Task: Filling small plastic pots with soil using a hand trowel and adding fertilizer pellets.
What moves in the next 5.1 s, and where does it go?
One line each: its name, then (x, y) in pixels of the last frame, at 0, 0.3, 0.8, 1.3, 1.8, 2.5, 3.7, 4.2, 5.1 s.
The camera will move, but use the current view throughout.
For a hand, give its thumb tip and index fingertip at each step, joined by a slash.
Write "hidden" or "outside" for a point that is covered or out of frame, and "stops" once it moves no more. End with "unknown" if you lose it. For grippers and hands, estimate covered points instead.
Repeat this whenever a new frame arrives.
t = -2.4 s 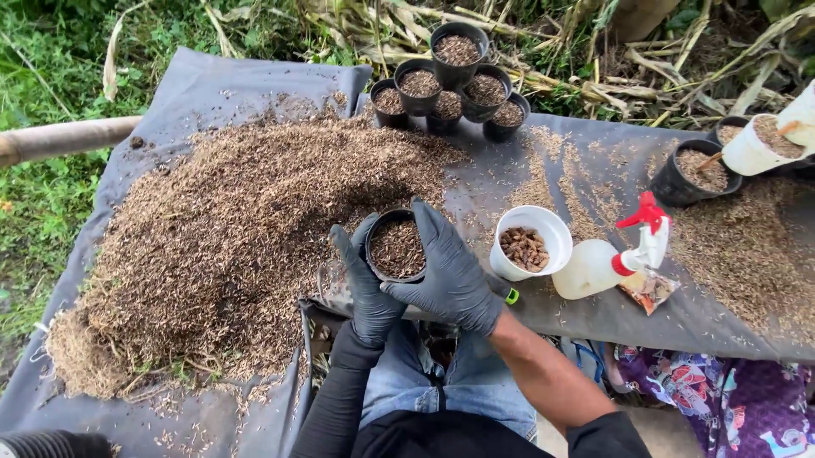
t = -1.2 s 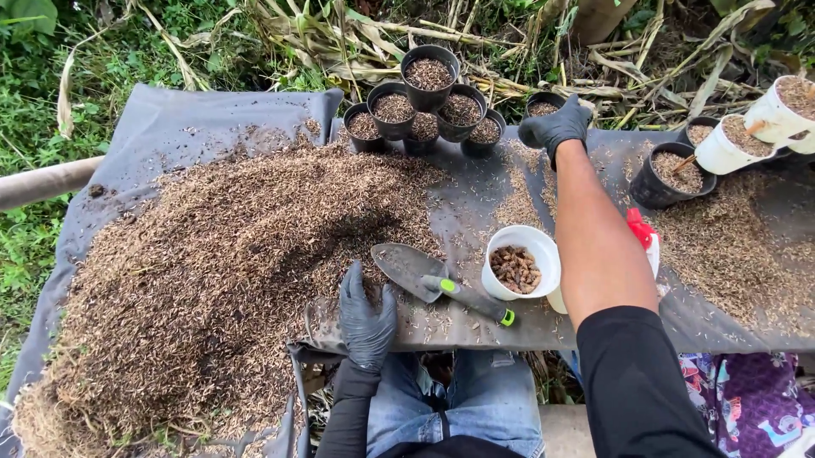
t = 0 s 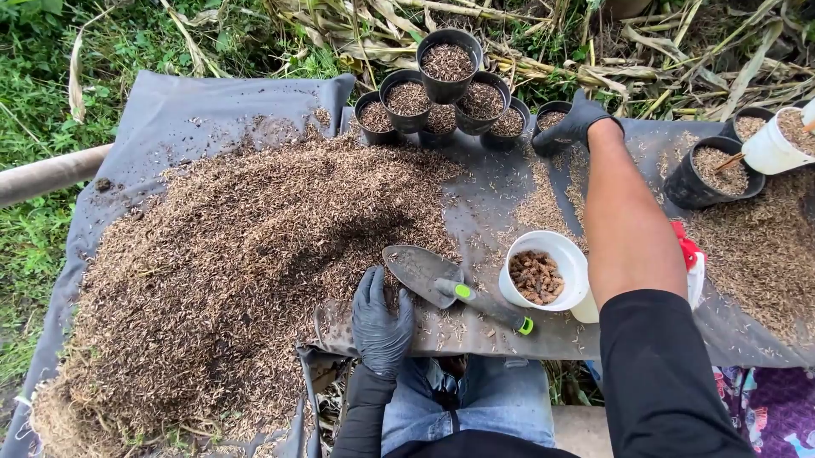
hand trowel with grey and green handle: (452, 288) (452, 288) (452, 288) (452, 288) (452, 288) (451, 292) (418, 237) (420, 245) (419, 248)
left hand: (402, 294)/(379, 267) (401, 293)/(380, 267) (403, 294)/(381, 269) (403, 294)/(383, 270) (402, 294)/(384, 272) (387, 297)/(378, 274) (395, 299)/(356, 269) (394, 296)/(359, 266) (399, 302)/(366, 269)
right hand: (530, 146)/(579, 99) (535, 140)/(557, 94) (541, 142)/(560, 98) (539, 148)/(560, 101) (548, 86)/(571, 48) (469, 325)/(469, 281) (433, 280)/(438, 246) (429, 287)/(435, 252) (435, 285)/(436, 252)

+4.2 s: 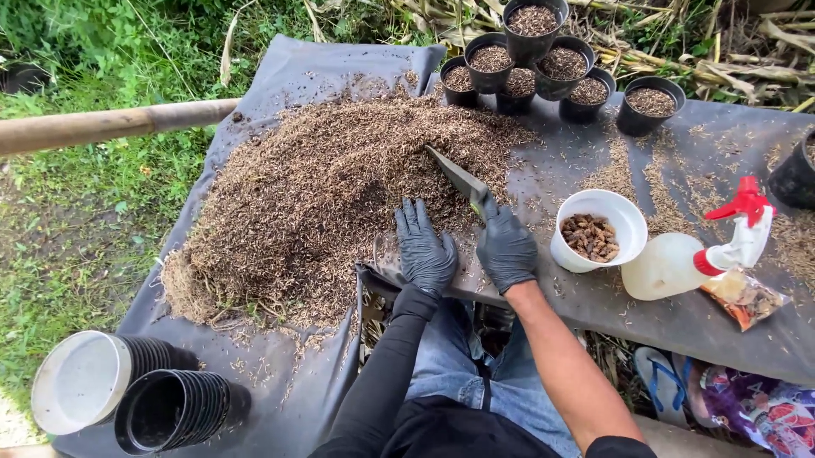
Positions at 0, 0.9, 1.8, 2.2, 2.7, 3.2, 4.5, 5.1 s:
hand trowel with grey and green handle: (476, 193) (475, 194) (477, 193) (499, 178) (493, 174) (473, 185) stops
left hand: (445, 236)/(418, 200) (448, 241)/(423, 204) (432, 206)/(412, 177) (461, 227)/(413, 177) (462, 227)/(412, 176) (461, 223)/(415, 173) (455, 220)/(412, 174) (454, 218)/(414, 175)
right hand: (478, 232)/(489, 199) (483, 229)/(490, 199) (482, 231)/(493, 201) (496, 219)/(514, 189) (490, 221)/(507, 187) (487, 227)/(493, 190) stops

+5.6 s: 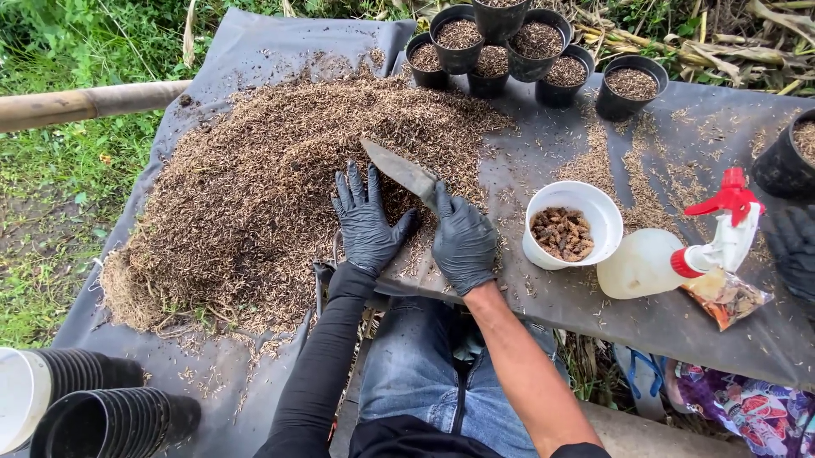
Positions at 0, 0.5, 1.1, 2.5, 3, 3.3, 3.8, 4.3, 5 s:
hand trowel with grey and green handle: (425, 186) (424, 185) (436, 174) (435, 171) (448, 169) stops
left hand: (416, 214)/(371, 167) (416, 215)/(370, 168) (379, 180)/(377, 175) (361, 376)/(358, 368) (407, 229)/(363, 185) (425, 234)/(359, 180) (411, 203)/(351, 142) (432, 245)/(390, 158) (410, 213)/(404, 177)
right hand: (444, 226)/(441, 184) (442, 225)/(443, 183) (449, 218)/(456, 177) (452, 210)/(459, 174) (456, 213)/(465, 178) (455, 214)/(470, 176) stops

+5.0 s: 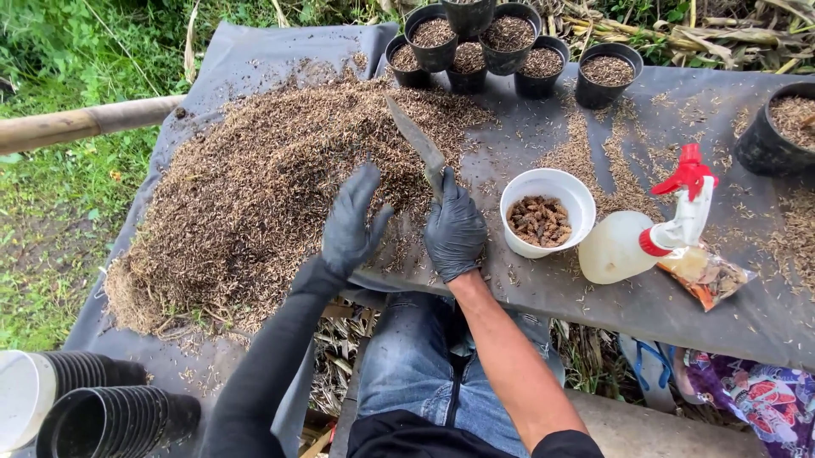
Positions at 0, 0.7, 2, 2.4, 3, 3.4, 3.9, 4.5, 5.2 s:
hand trowel with grey and green handle: (433, 160) (453, 172) (485, 216) (482, 216) stops
left hand: (392, 206)/(382, 171) (441, 267)/(451, 222) (487, 237)/(492, 205) (454, 183)/(452, 147) (410, 240)/(421, 212) (388, 167)/(391, 128) (399, 149)/(378, 105) (444, 181)/(434, 134) (364, 138)/(340, 107)
right hand: (437, 204)/(450, 168) (445, 216)/(462, 181) (472, 244)/(498, 229) stops

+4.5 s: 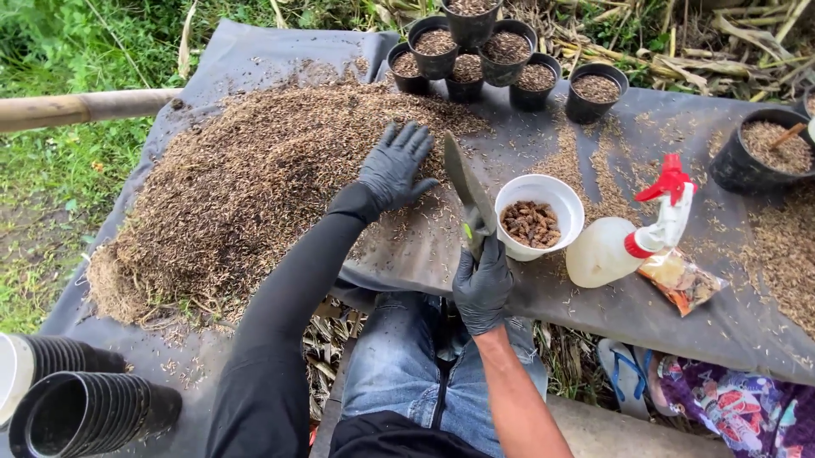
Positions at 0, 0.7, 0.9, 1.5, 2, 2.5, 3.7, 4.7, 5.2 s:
hand trowel with grey and green handle: (472, 212) (473, 212) (472, 210) (472, 203) (471, 197) (460, 200) (464, 175) stops
left hand: (439, 183)/(432, 137) (365, 137)/(342, 106) (331, 143)/(308, 115) (262, 144)/(226, 131) (268, 145)/(230, 134) (269, 147)/(230, 134) (266, 145)/(222, 129) (272, 148)/(233, 136) (273, 147)/(234, 133)
right hand: (467, 245)/(491, 230) (465, 244)/(488, 228) (464, 243)/(487, 227) (466, 240)/(484, 215) (465, 243)/(474, 211) (463, 247)/(476, 216) (439, 219)/(466, 186) stops

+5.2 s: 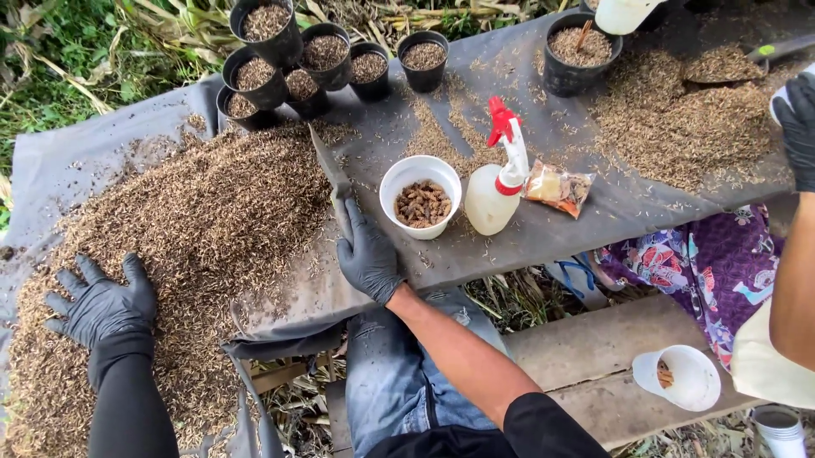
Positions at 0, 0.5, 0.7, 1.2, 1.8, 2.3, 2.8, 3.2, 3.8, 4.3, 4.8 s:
hand trowel with grey and green handle: (340, 190) (343, 188) (342, 187) (341, 187) (339, 187) (347, 193) (356, 189) (342, 194) (268, 202) (294, 190) (357, 160)
right hand: (342, 239)/(349, 193) (342, 239)/(349, 195) (342, 239)/(349, 194) (341, 239)/(350, 197) (342, 238)/(350, 197) (369, 392)/(364, 400) (353, 263)/(357, 202) (345, 243)/(357, 197) (298, 264)/(291, 206) (316, 245)/(312, 188) (351, 208)/(365, 166)

